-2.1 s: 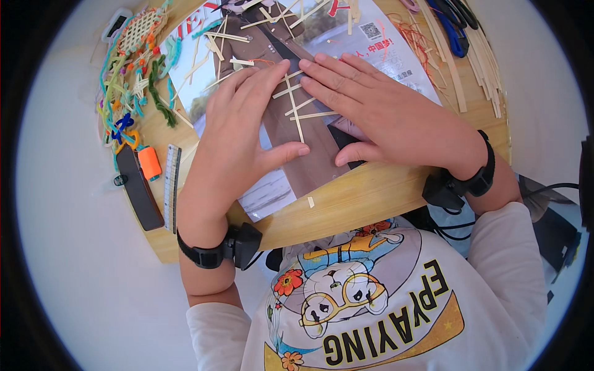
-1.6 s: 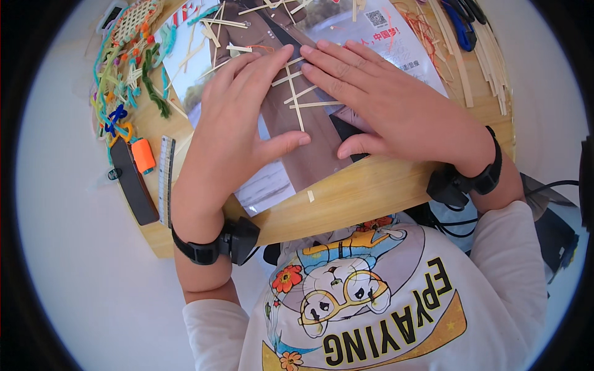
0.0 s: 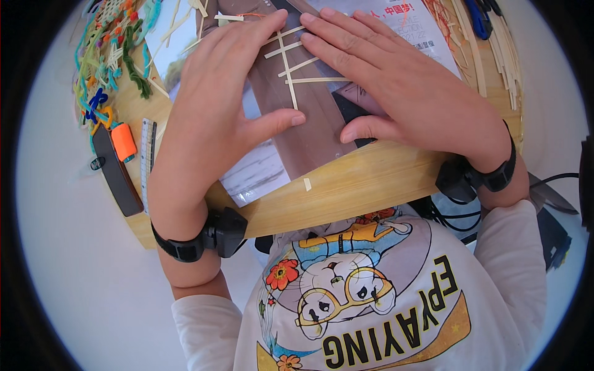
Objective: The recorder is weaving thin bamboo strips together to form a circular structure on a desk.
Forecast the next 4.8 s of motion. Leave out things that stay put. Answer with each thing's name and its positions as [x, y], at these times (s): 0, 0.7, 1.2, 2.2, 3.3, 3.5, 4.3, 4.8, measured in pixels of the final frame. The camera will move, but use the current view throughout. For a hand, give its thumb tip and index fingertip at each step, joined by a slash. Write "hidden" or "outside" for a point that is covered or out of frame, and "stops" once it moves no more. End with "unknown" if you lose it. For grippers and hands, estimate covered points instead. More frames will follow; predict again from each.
thin bamboo cross strip: [288, 70] [275, 82] [273, 82] [271, 79] [282, 68] [284, 68] [280, 68] [278, 68]
thin bamboo strip: [308, 62] [308, 62] [308, 62] [308, 62] [308, 62] [308, 62] [305, 62] [289, 67]
left hand: [288, 111]/[285, 18] [271, 121]/[279, 19] [266, 123]/[276, 19] [274, 119]/[289, 16] [292, 110]/[296, 15] [294, 104]/[290, 7] [291, 107]/[285, 12] [282, 107]/[279, 17]

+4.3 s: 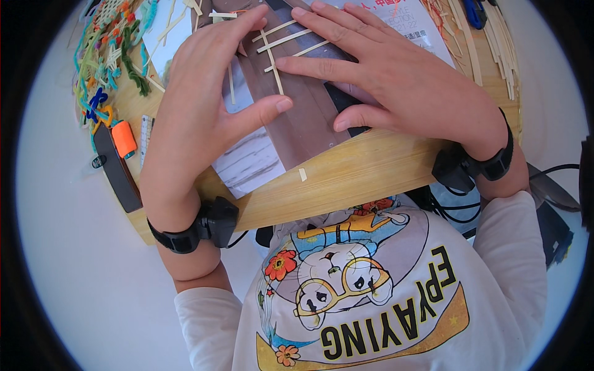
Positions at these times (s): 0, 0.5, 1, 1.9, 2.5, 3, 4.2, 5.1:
thin bamboo strip: [297, 55] [281, 61] [279, 60] [281, 60] [282, 60] [285, 60] [297, 58] [305, 56]
thin bamboo strip: hidden hidden hidden hidden hidden hidden [309, 64] [323, 70]
right hand: [336, 130]/[289, 56] [337, 129]/[297, 52] [337, 129]/[297, 52] [334, 127]/[300, 51] [336, 129]/[297, 52] [335, 126]/[301, 52] [349, 77]/[348, 62] [355, 70]/[353, 59]

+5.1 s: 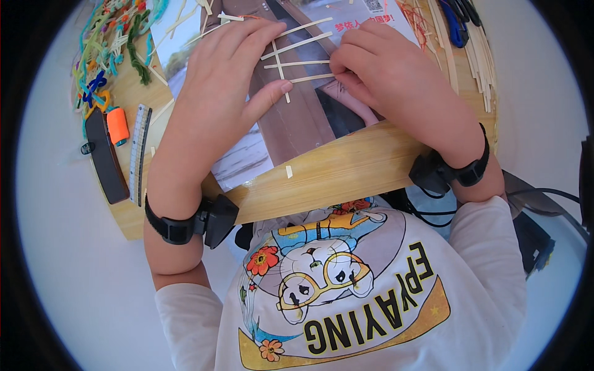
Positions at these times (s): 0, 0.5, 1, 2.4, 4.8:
thin bamboo strip: [315, 77] [320, 76] [317, 77] [364, 118] [311, 69]
right hand: [344, 80]/[343, 69] [359, 76]/[360, 64] [354, 77]/[357, 67] [396, 132]/[383, 113] [339, 55]/[326, 30]

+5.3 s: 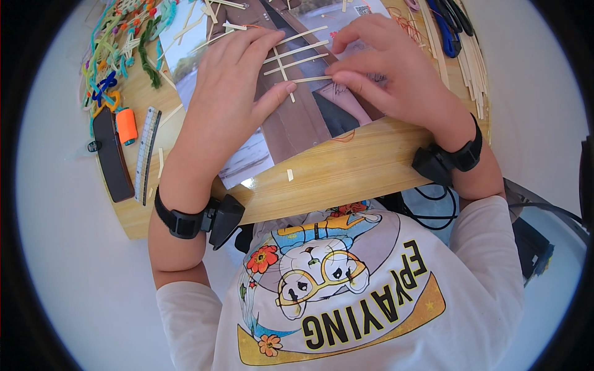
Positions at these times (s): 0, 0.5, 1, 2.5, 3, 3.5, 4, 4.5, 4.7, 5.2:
left hand: [286, 83]/[283, 34] [284, 84]/[281, 35] [283, 84]/[280, 36] [266, 77]/[266, 53] [280, 98]/[280, 65] [284, 111]/[285, 65] [290, 111]/[285, 62] [286, 114]/[282, 65] stops
right hand: [341, 80]/[330, 67] [342, 84]/[333, 69] [340, 80]/[334, 66] [310, 119]/[287, 73] [313, 119]/[286, 75] [324, 64]/[315, 41] outside outside outside outside

